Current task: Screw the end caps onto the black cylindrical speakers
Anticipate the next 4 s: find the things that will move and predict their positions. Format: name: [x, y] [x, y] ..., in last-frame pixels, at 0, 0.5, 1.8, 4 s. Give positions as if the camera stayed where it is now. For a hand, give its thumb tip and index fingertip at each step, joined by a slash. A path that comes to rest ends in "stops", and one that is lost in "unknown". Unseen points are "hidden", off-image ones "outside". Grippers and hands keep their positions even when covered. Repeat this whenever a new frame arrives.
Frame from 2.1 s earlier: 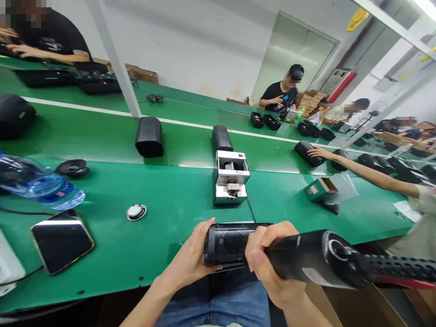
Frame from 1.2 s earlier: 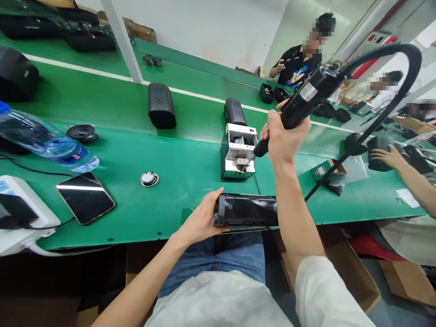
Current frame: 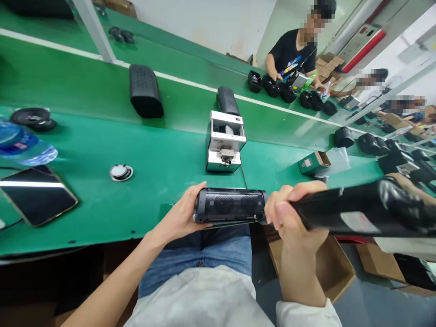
black electric screwdriver: [337, 209] hidden [348, 119] [364, 243]

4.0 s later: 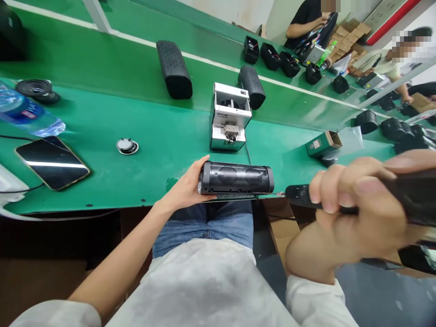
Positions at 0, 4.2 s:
black electric screwdriver: [375, 193] [287, 182]
black cylindrical speaker: [236, 179] [175, 70]
black cylindrical speaker: [174, 69] outside
left hand: [214, 195]/[210, 155] [212, 1]/outside
right hand: [362, 176]/[419, 175] [291, 170]/[284, 171]

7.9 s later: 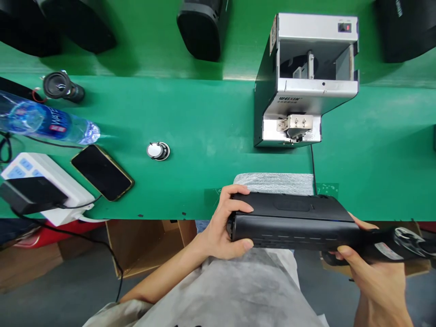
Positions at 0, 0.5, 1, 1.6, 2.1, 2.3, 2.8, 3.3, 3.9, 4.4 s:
black electric screwdriver: hidden [396, 252] [365, 222] [364, 220] [367, 224] [369, 224] [370, 222] [402, 250] [401, 264] hidden
black cylindrical speaker: [293, 222] [292, 223] [266, 221] [275, 223] [279, 225] [287, 225] [294, 225] [295, 226] [285, 211] [285, 205]

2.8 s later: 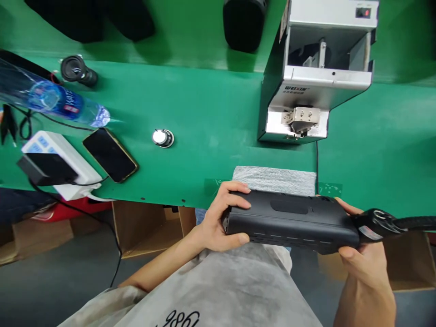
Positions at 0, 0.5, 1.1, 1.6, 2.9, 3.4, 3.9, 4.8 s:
black electric screwdriver: [371, 226] [403, 255] [401, 271] hidden hidden hidden hidden hidden
black cylindrical speaker: [290, 221] [290, 220] [281, 206] [282, 200] [281, 204] [273, 200] [271, 192] [282, 200]
left hand: [251, 244]/[250, 203] [250, 238]/[254, 186] [247, 217]/[252, 203] [246, 207]/[253, 178] [252, 218]/[247, 168] [253, 226]/[251, 171] [253, 225]/[254, 169] [250, 212]/[249, 169]
right hand: [339, 248]/[337, 202] [337, 257]/[356, 206] [357, 249]/[369, 225] unknown

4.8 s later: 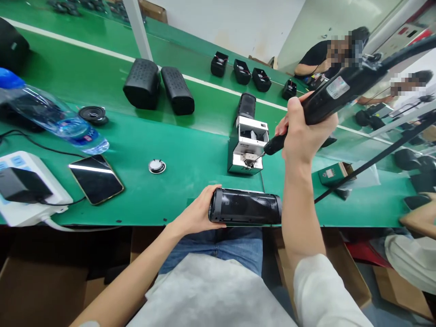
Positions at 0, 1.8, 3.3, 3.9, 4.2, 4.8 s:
black electric screwdriver: [320, 103] [288, 149] [337, 145] [324, 162] [328, 153] [328, 101]
left hand: [224, 224]/[224, 186] [229, 233]/[224, 191] [224, 223]/[224, 188] [218, 223]/[220, 188] [222, 222]/[223, 188] [223, 224]/[223, 187]
right hand: [296, 86]/[295, 107] [265, 153]/[279, 151] [304, 138]/[316, 140] [292, 156]/[300, 161] [293, 153]/[300, 153] [293, 94]/[294, 111]

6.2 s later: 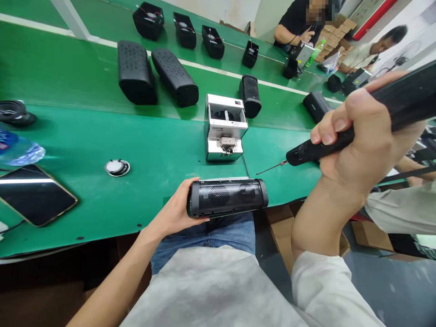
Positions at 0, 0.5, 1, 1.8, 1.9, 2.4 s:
black electric screwdriver: [371, 116] [371, 111] [318, 66] [356, 113] [363, 120] [342, 131]
right hand: [354, 86]/[367, 94] [420, 66]/[395, 81] [271, 57]/[281, 78] [337, 85]/[359, 79] [351, 93]/[379, 86] [301, 128]/[316, 128]

